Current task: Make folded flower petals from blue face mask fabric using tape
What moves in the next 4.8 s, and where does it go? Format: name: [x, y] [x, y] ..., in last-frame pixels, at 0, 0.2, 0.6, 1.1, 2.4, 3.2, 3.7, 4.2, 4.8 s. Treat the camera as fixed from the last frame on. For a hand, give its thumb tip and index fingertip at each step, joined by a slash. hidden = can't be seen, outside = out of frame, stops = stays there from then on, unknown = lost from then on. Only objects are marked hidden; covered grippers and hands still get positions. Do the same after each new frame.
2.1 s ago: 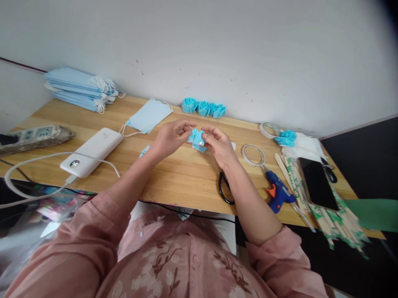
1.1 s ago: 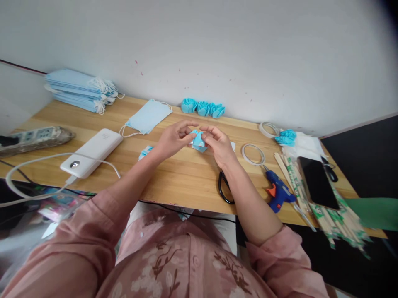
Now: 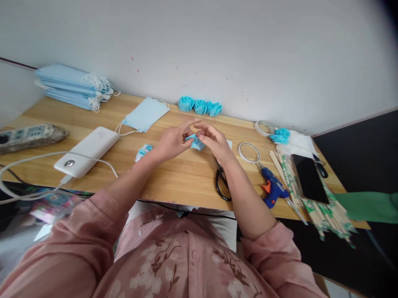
joined blue fabric petal cluster: [193, 138] [193, 138] [200, 132] [199, 131] [197, 128] [194, 129] stops
left hand: [190, 140]/[199, 120] [191, 139]/[199, 118] [196, 131]/[195, 123] [198, 136]/[194, 139] [196, 131]/[190, 136] [193, 131]/[187, 137] [195, 132]/[192, 139] [191, 130]/[194, 136] [193, 132]/[193, 136]
right hand: [198, 136]/[195, 127] [197, 139]/[194, 128] [204, 132]/[203, 122] [204, 132]/[203, 123] [204, 130]/[203, 120] [202, 133]/[203, 131] [203, 133]/[197, 132] stops

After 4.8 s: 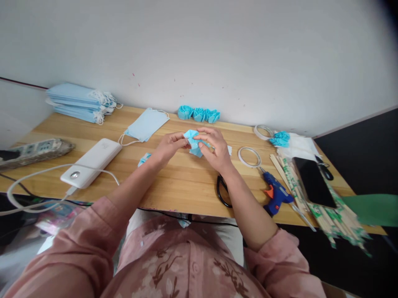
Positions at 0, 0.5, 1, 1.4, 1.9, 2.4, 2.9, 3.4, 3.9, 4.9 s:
right hand: [200, 143]/[194, 140] [202, 141]/[194, 139] [200, 142]/[194, 138] [199, 143]/[194, 138] [199, 143]/[193, 139] [204, 137]/[200, 129] [203, 140]/[202, 135] [201, 141]/[199, 142] stops

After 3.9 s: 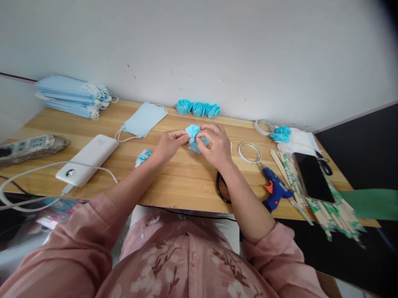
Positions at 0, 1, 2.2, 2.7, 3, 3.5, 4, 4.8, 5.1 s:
joined blue fabric petal cluster: [193, 132] [192, 132] [191, 131] [193, 132] [193, 132] [195, 137] [196, 140] [114, 111] [126, 121]
left hand: [193, 135]/[191, 141] [191, 135]/[189, 141] [190, 132]/[188, 138] [193, 133]/[189, 142] [194, 134]/[189, 142] [197, 139]/[190, 145] [195, 142]/[190, 147] [119, 112]/[123, 127] [131, 124]/[133, 136]
right hand: [199, 138]/[197, 140] [198, 137]/[197, 137] [207, 130]/[205, 122] [200, 136]/[202, 121] [201, 134]/[201, 119] [199, 137]/[198, 122] [198, 135]/[199, 121] [155, 150]/[151, 149] [149, 154]/[152, 152]

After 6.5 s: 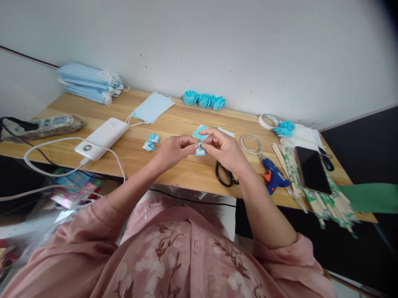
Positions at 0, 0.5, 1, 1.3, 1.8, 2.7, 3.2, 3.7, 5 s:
single folded blue fabric petal: [200, 150] [199, 145] [191, 141] [194, 143] [194, 143] [197, 148] [197, 154] [191, 150] [202, 156]
left hand: [200, 145]/[198, 150] [197, 145]/[192, 152] [194, 144]/[187, 149] [196, 146]/[188, 151] [196, 145]/[190, 152] [198, 153]/[194, 158] [198, 159]/[194, 164] [191, 155]/[186, 161] [199, 164]/[192, 168]
right hand: [202, 145]/[200, 135] [203, 148]/[201, 134] [205, 145]/[203, 142] [202, 150]/[202, 154] [205, 149]/[198, 150] [205, 153]/[201, 154] [206, 158]/[201, 159] [210, 180]/[208, 185] [215, 164]/[213, 153]

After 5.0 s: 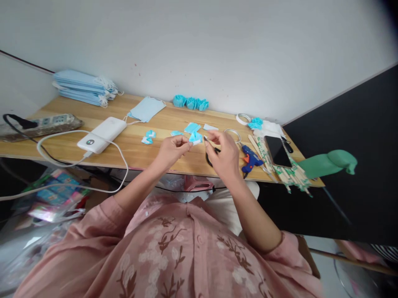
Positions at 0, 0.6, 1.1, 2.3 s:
left hand: [193, 145]/[188, 149] [196, 141]/[195, 145] stops
right hand: [206, 143]/[203, 135] [201, 142]/[197, 143] [203, 139]/[200, 142] [205, 140]/[202, 143]

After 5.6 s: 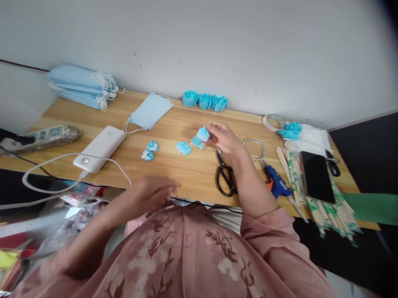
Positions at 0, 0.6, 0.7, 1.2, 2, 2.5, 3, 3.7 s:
joined blue fabric petal cluster: [183, 148] [183, 148] [186, 151] [199, 139] [203, 131] [191, 120] stops
left hand: [172, 184]/[180, 185] [178, 144]/[178, 146] [178, 143]/[179, 146] [190, 136]/[189, 137] [202, 134]/[199, 141] [190, 126]/[191, 134] [190, 127]/[193, 135] [192, 128]/[194, 136]

